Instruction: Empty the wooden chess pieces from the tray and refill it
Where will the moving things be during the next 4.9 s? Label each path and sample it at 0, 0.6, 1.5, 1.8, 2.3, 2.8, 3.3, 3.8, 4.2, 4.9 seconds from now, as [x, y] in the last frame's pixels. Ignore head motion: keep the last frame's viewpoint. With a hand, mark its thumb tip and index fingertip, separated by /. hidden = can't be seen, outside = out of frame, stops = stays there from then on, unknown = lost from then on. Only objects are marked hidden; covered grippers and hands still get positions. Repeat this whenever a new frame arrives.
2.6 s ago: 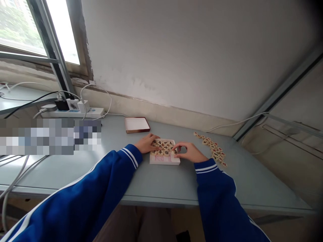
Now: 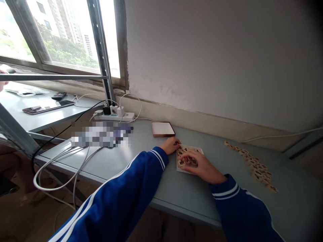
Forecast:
round wooden chess piece: hidden hidden hidden hidden hidden hidden [246, 174] [195, 164] [187, 164] [188, 166]
right hand: [183, 167]/[181, 162] [185, 166]/[186, 165] [185, 166]/[186, 170] [185, 165]/[186, 170] [185, 165]/[186, 169] [240, 165]/[241, 159] [246, 178]/[241, 171] [198, 167]/[195, 162] [189, 166]/[184, 161] [245, 166]/[239, 162]

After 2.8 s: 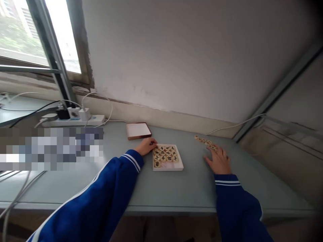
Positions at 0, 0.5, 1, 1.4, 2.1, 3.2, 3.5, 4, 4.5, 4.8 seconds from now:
round wooden chess piece: hidden [211, 160] [171, 161] [163, 162] stops
round wooden chess piece: hidden hidden [210, 155] [210, 155] [209, 154] [177, 159] [172, 163] stops
round wooden chess piece: hidden hidden hidden hidden hidden hidden hidden [213, 152] [191, 160] [182, 163]
right hand: [205, 154]/[207, 149] [210, 164]/[207, 159] [172, 164]/[170, 159] [164, 164]/[160, 160] [209, 154]/[205, 152] [179, 163]/[177, 157] [173, 165]/[171, 165] [210, 151]/[211, 148] [193, 162]/[193, 157] [181, 165]/[182, 163]

